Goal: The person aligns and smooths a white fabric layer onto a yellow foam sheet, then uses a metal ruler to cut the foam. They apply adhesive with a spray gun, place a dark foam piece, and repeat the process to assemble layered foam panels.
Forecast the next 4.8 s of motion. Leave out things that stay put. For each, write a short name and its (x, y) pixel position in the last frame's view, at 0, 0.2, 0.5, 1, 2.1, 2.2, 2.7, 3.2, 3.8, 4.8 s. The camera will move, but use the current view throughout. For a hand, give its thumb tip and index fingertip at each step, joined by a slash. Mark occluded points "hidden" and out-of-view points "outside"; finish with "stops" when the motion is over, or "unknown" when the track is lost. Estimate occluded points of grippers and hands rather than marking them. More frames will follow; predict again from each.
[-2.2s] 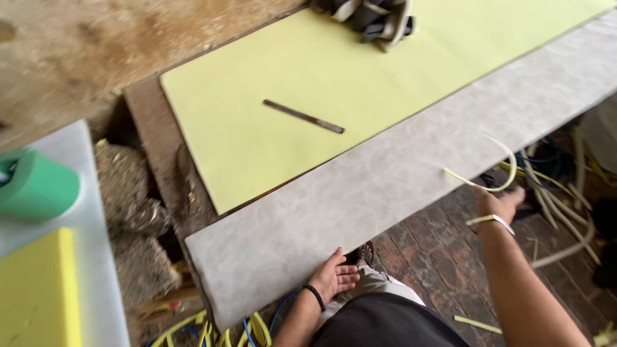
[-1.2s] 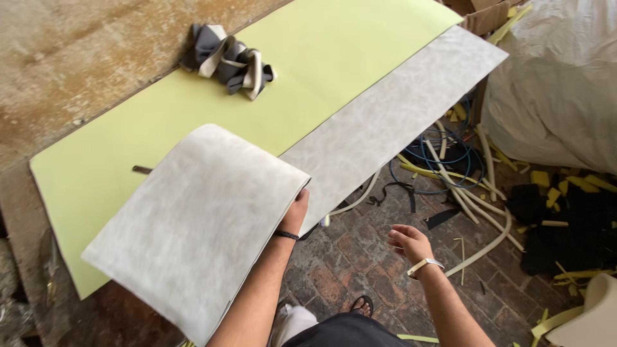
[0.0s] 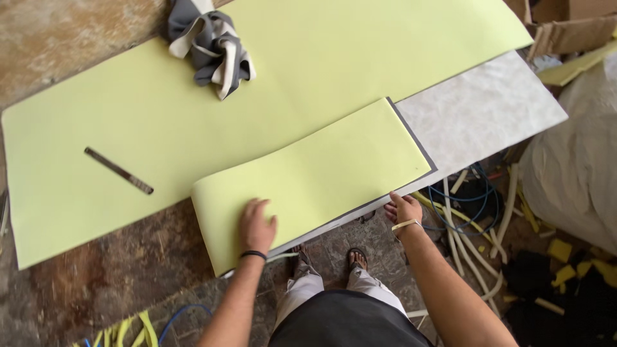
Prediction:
white fabric strip with grey backing: (458, 120) (456, 123) (456, 125) (376, 169) (318, 191) (322, 189) (282, 203) (282, 197) (228, 229) (68, 322)
narrow yellow foam strip: (308, 183) (304, 184) (304, 187) (216, 225) (188, 244) (190, 247) (127, 280) (121, 282) (233, 247) (233, 247)
left hand: (274, 218)/(265, 203) (237, 240)/(204, 243) (217, 259)/(208, 262) (102, 313)/(96, 312) (149, 299)/(157, 299) (148, 298)/(154, 297) (111, 326)/(118, 330) (160, 302)/(164, 303) (149, 308)/(165, 301) outside
right hand: (391, 194)/(394, 196) (391, 187)/(394, 191) (393, 186)/(394, 190) (321, 226)/(321, 231) (307, 239)/(319, 240) (310, 236)/(323, 234) (338, 212)/(358, 211) (360, 189)/(370, 186) (252, 219)/(248, 216) (185, 305)/(185, 276)

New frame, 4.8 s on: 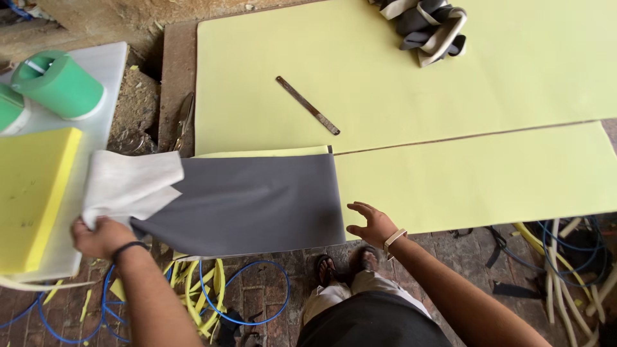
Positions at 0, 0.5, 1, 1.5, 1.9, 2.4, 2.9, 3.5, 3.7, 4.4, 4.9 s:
white fabric strip with grey backing: (231, 202) (169, 214) (209, 218) (246, 223) (261, 213) (268, 215) (267, 212) (216, 221) (216, 221) (255, 205) (246, 198)
metal spray gun with blue hose: (135, 145) (135, 145) (135, 145) (135, 145) (135, 145) (133, 168) (11, 180) (217, 235) (315, 245) (375, 160) (500, 139)
left hand: (100, 216)/(90, 209) outside (116, 195)/(102, 188) (178, 206)/(179, 202) (164, 169)/(127, 157) (158, 176)/(131, 157) (36, 183)/(9, 143) (239, 227)/(195, 162) (327, 251)/(296, 180) (313, 220)/(305, 190) (303, 202)/(298, 184)
right hand: (348, 229)/(350, 205) (293, 231)/(291, 202) (271, 232)/(270, 212) (231, 220)/(236, 198) (212, 237)/(231, 200) (217, 235)/(238, 199) (217, 229)/(232, 194) (226, 277)/(265, 236) (298, 279)/(329, 253) (356, 196)/(365, 182) (465, 171)/(472, 164)

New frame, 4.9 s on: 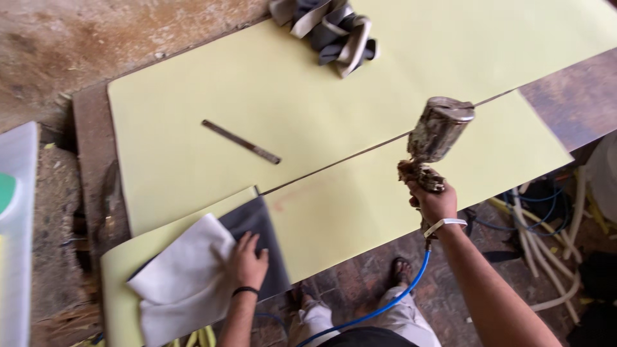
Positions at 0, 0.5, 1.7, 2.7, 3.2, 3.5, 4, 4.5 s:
white fabric strip with grey backing: (202, 270) (217, 234) (210, 266) (209, 264) (215, 267) stops
metal spray gun with blue hose: (432, 149) (606, 92) (384, 206) (450, 192) (535, 164) (584, 154) outside (394, 194)
left hand: (267, 249)/(257, 231) (388, 216)/(372, 192) (275, 264)/(260, 247) (298, 277)/(264, 257) (363, 232)/(363, 228) (372, 227)/(374, 222) (358, 243)/(357, 229) (346, 294)/(337, 269)
right hand: (411, 183)/(416, 173) (549, 127)/(551, 126) (381, 245)/(382, 237) (433, 228)/(438, 209) (504, 201)/(508, 189) (547, 189)/(555, 176) (571, 187)/(578, 178) (384, 233)/(386, 206)

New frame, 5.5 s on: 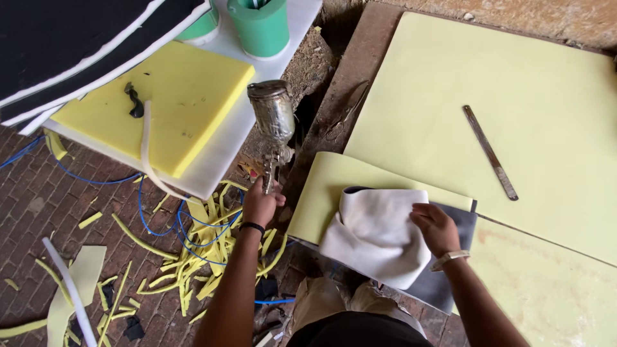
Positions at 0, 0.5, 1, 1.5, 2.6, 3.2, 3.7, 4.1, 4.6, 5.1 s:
white fabric strip with grey backing: (390, 236) (390, 216) (399, 226) (387, 208) outside outside outside outside outside outside
metal spray gun with blue hose: (274, 130) (312, 111) (312, 109) (312, 109) (312, 109) (312, 109) (312, 109) (312, 109) hidden hidden
left hand: (271, 191)/(277, 183) (295, 145)/(301, 143) (311, 153)/(309, 156) (351, 185)/(358, 183) (424, 255)/(436, 234) (533, 277)/(541, 245) (611, 293)/outside (594, 294)/(594, 258) outside outside
right hand: (411, 215)/(414, 206) (418, 224)/(431, 219) (414, 240)/(431, 240) (380, 214)/(388, 214) outside outside outside outside outside outside

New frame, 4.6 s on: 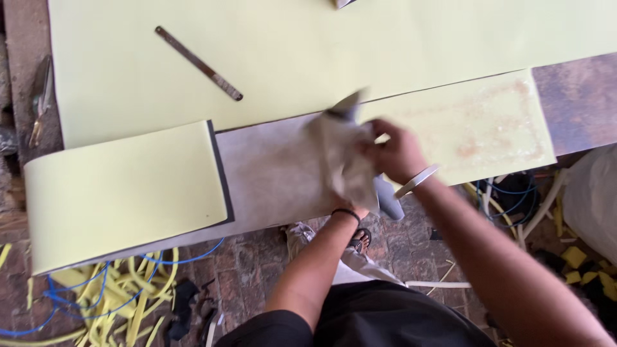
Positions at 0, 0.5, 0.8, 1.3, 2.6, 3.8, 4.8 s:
white fabric strip with grey backing: (304, 169) (319, 168) (309, 168) (348, 149) (368, 151) (351, 150) (319, 191)
left hand: (378, 187)/(358, 159) (387, 161)/(375, 142) (400, 163)/(394, 147) (446, 147)/(444, 143) (491, 160)/(489, 129) (522, 114)/(518, 96) (428, 121)/(418, 94)
right hand: (362, 147)/(364, 130) (341, 224)/(334, 215) (410, 205)/(397, 191) (572, 186)/(569, 176) (545, 130)/(564, 119) (513, 173)/(509, 167) (461, 143)/(475, 116)

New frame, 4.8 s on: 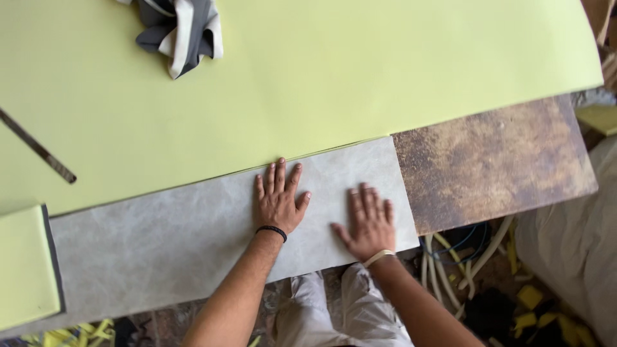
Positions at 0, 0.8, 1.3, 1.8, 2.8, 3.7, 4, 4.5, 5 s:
metal ruler: (37, 147) (37, 147) (37, 147) (90, 203) (215, 215) (310, 184) (355, 167) (429, 145) (352, 115)
left hand: (308, 193)/(297, 164) (136, 258)/(102, 257) (124, 243)/(94, 241) (127, 243)/(96, 240) (263, 228)/(228, 216) (302, 218)/(271, 200) (350, 216)/(318, 191) (352, 210)/(320, 186) (333, 224)/(307, 198)
right hand: (334, 221)/(356, 187) (247, 263)/(242, 230) (99, 228)/(97, 207) (180, 196)/(178, 190) (275, 190)/(268, 191) (375, 167)/(362, 166) (415, 151)/(398, 152) (482, 133)/(463, 133) (396, 137)/(398, 126)

